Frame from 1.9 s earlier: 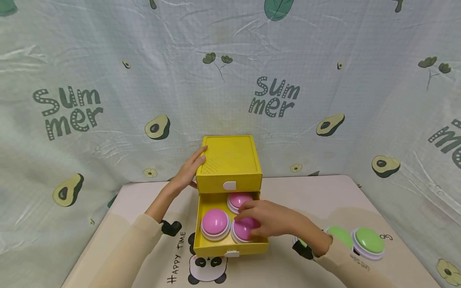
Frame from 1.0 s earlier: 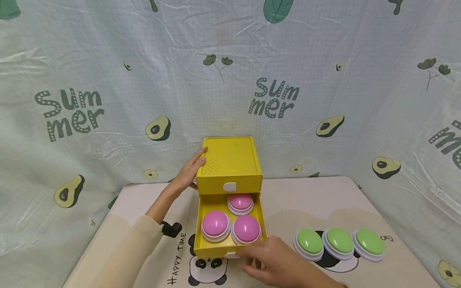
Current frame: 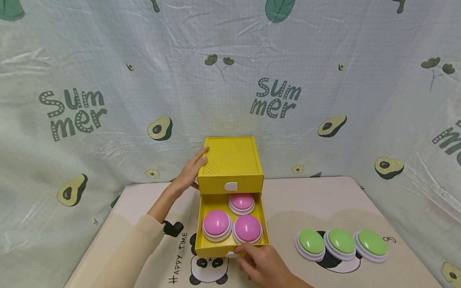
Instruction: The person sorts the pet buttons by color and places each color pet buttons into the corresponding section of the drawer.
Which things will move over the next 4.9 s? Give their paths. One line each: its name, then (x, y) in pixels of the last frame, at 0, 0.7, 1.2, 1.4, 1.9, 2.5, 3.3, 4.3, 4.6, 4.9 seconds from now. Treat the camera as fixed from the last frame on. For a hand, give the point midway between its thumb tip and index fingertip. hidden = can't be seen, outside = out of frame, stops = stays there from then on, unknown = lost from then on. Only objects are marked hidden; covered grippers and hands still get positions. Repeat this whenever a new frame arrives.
yellow drawer with white handle: (233, 229) (232, 225) (231, 217) (231, 214) (230, 207) (230, 202) stops
pink pet button: (248, 230) (247, 225) (245, 212) (245, 207) (245, 198) hidden hidden hidden hidden hidden
right hand: (233, 258) (233, 249) (230, 232) (230, 225) (230, 210) (230, 201) (231, 218) (231, 216) (231, 217) (232, 222)

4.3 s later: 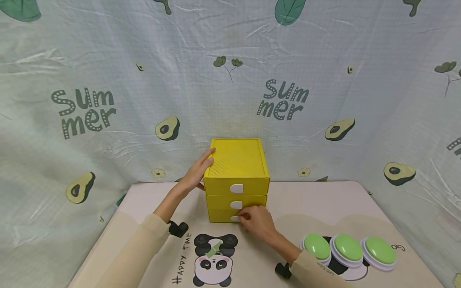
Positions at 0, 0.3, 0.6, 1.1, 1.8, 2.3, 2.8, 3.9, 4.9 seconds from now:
yellow drawer with white handle: (236, 217) (235, 218) (236, 221) (235, 226) (235, 235) (236, 240) stops
right hand: (236, 217) (235, 219) (237, 224) (236, 237) (234, 254) (236, 262) (236, 265) (287, 238) (306, 249)

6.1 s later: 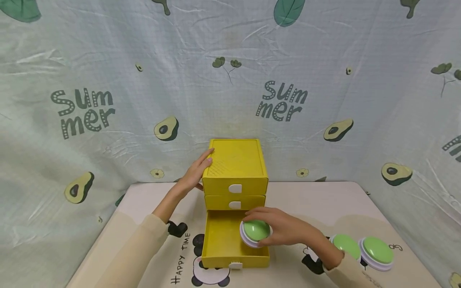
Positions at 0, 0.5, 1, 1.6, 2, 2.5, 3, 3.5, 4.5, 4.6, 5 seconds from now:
green pet button: (255, 232) (229, 236) (222, 241) stops
right hand: (246, 233) (220, 237) (214, 242) (213, 245) (214, 244) (226, 238) (253, 229) (283, 227) (325, 244) (327, 244) (332, 247)

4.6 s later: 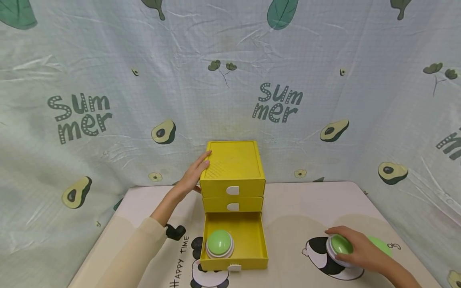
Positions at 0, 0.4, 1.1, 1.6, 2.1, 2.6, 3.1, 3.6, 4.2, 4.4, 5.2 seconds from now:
green pet button: (341, 248) (343, 248) (311, 233) (271, 224) (249, 230) (245, 232) (245, 234) (243, 229) stops
right hand: (325, 244) (330, 247) (299, 232) (261, 226) (239, 231) (237, 234) (237, 235) (240, 231) (259, 227) (284, 225) (362, 245)

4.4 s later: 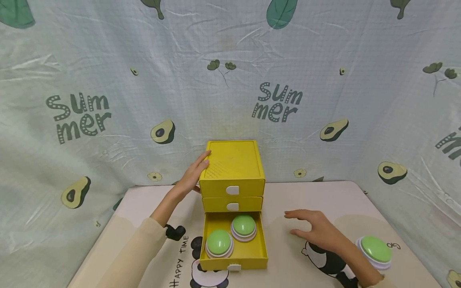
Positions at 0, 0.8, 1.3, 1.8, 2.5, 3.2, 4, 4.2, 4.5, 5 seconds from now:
green pet button: (375, 251) (374, 251) (373, 250) (343, 237) (277, 228) (247, 238) (247, 242) stops
right hand: (284, 225) (361, 245) (361, 248) (331, 237) (267, 229) (237, 239) (238, 244) (238, 245) stops

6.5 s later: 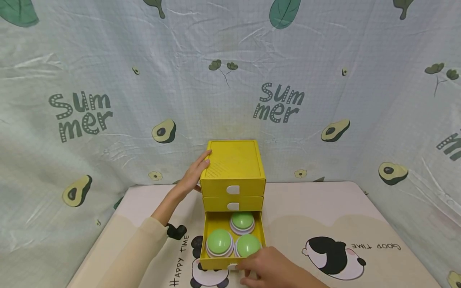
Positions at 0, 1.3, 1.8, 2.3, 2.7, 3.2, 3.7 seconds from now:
yellow drawer with white handle: (234, 242) (234, 242) (234, 241) (234, 238) (234, 233) (234, 229) (233, 224)
green pet button: (220, 243) (220, 243) (220, 243) (220, 238) (221, 231) (222, 223) (221, 217)
green pet button: (248, 247) (248, 247) (248, 247) (248, 241) (247, 234) (247, 224) (246, 216)
right hand: (234, 277) (229, 266) (230, 265) (230, 258) (231, 250) (231, 237) (230, 229)

